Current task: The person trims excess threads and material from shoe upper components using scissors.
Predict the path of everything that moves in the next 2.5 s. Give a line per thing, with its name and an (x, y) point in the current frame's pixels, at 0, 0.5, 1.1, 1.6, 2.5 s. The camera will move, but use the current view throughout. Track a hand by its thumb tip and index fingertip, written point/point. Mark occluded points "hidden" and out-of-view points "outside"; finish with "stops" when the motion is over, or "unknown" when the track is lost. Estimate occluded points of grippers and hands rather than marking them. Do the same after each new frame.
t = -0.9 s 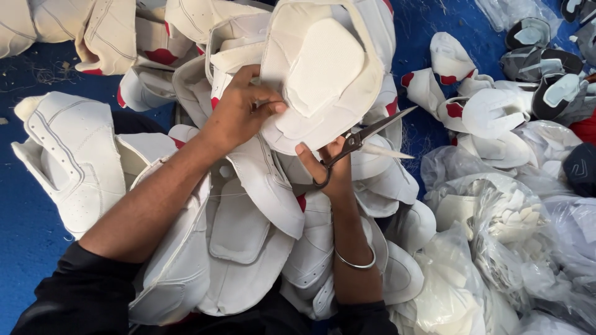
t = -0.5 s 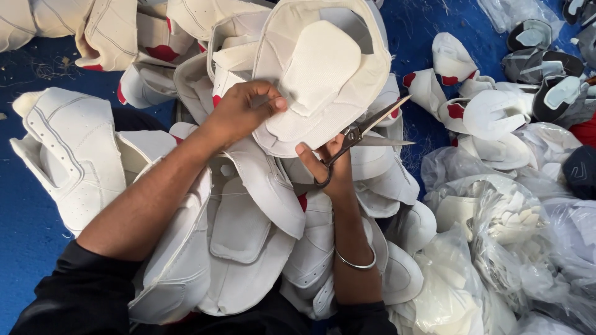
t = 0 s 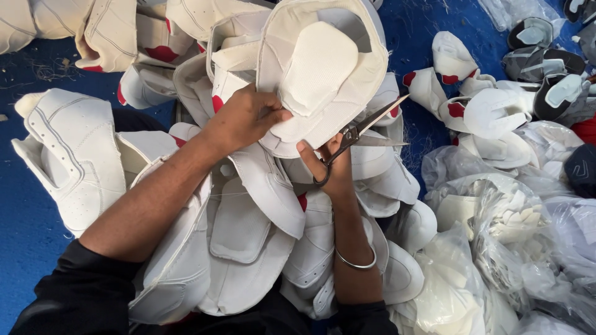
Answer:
white shoe upper: (321, 74) (319, 74) (282, 40) (288, 40) (307, 47)
metal scissors with dark handles: (351, 135) (347, 133) (297, 128) stops
left hand: (290, 118)/(279, 119) (279, 98)/(279, 106) (253, 67)/(254, 74) (254, 70)/(255, 77) (265, 78)/(267, 87)
right hand: (301, 147)/(314, 124) (297, 152)/(312, 125) (317, 157)/(298, 175) (314, 160)/(301, 174) (325, 156)/(307, 174)

